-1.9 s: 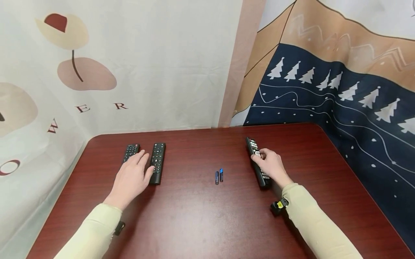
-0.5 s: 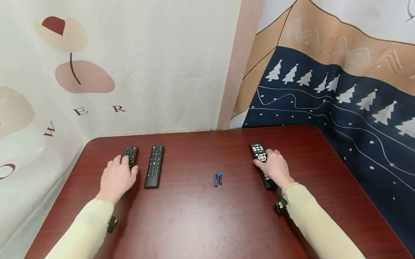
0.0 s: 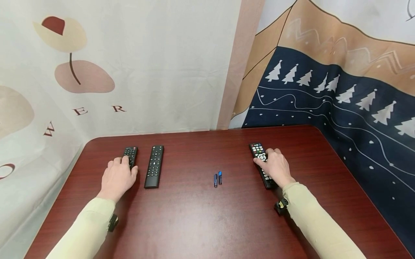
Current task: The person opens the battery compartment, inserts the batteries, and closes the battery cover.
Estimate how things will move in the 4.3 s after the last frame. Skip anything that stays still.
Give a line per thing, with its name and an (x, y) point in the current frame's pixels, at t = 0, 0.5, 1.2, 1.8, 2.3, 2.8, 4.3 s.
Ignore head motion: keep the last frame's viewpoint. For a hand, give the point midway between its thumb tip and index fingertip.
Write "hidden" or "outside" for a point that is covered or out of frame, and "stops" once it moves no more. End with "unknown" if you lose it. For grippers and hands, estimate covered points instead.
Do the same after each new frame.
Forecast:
black remote with dark buttons: (127, 163) (127, 164) (127, 163) (139, 159) (156, 155) (170, 154) (197, 152)
left hand: (124, 163) (124, 163) (122, 162) (133, 158) (150, 154) (164, 152) (188, 148)
right hand: (256, 156) (256, 155) (252, 155) (246, 155) (239, 156) (232, 155) (208, 158)

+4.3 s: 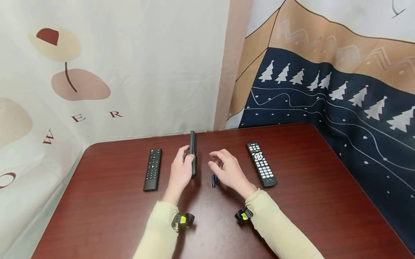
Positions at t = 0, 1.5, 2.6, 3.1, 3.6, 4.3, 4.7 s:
black remote with dark buttons: (193, 154) (202, 158) (199, 157) (197, 158) (197, 158) stops
black battery cover: hidden (204, 169) (206, 169) (212, 170) (218, 173) (225, 173) (228, 175)
left hand: (185, 150) (194, 153) (191, 153) (188, 153) stops
right hand: (204, 160) (197, 159) (201, 158) (206, 158) (212, 161) (217, 163) (221, 166)

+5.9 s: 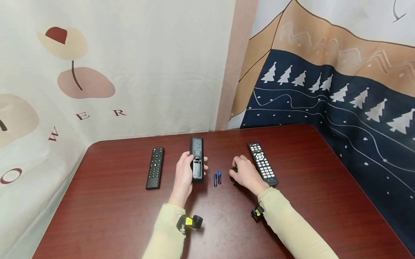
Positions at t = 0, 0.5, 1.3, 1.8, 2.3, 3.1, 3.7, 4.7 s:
blue and black battery: (219, 178) (219, 178) (219, 178) (219, 178) (218, 176) (219, 176) (219, 171) (214, 168)
right hand: (227, 171) (227, 172) (218, 171) (213, 176) (212, 177) (213, 178) (213, 173) (208, 169)

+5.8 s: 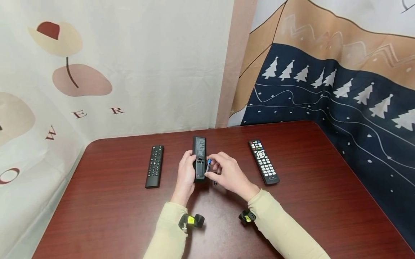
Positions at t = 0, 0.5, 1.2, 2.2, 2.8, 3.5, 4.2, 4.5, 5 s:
blue and black battery: (208, 166) (205, 165) (202, 166) (199, 167) (198, 167) stops
right hand: (201, 167) (198, 166) (196, 167) (193, 167) (193, 166) (192, 165) (194, 163) (196, 165) (201, 166)

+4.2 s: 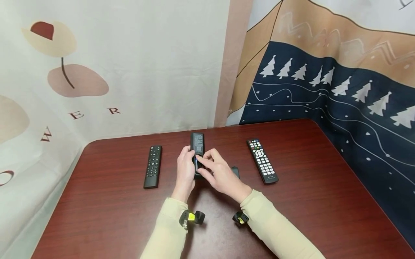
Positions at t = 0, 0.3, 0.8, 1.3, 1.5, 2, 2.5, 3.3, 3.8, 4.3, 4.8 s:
right hand: (192, 163) (194, 165) (199, 166) (201, 169) (202, 171) (204, 174) (204, 177) (205, 179) (206, 180) (206, 178) (206, 176)

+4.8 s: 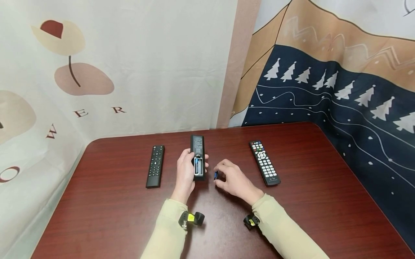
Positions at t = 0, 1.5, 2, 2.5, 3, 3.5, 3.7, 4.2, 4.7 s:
blue and black battery: (216, 176) (213, 171) (213, 171) (210, 172) (207, 172) stops
right hand: (208, 177) (206, 173) (205, 172) (202, 173) (200, 173) stops

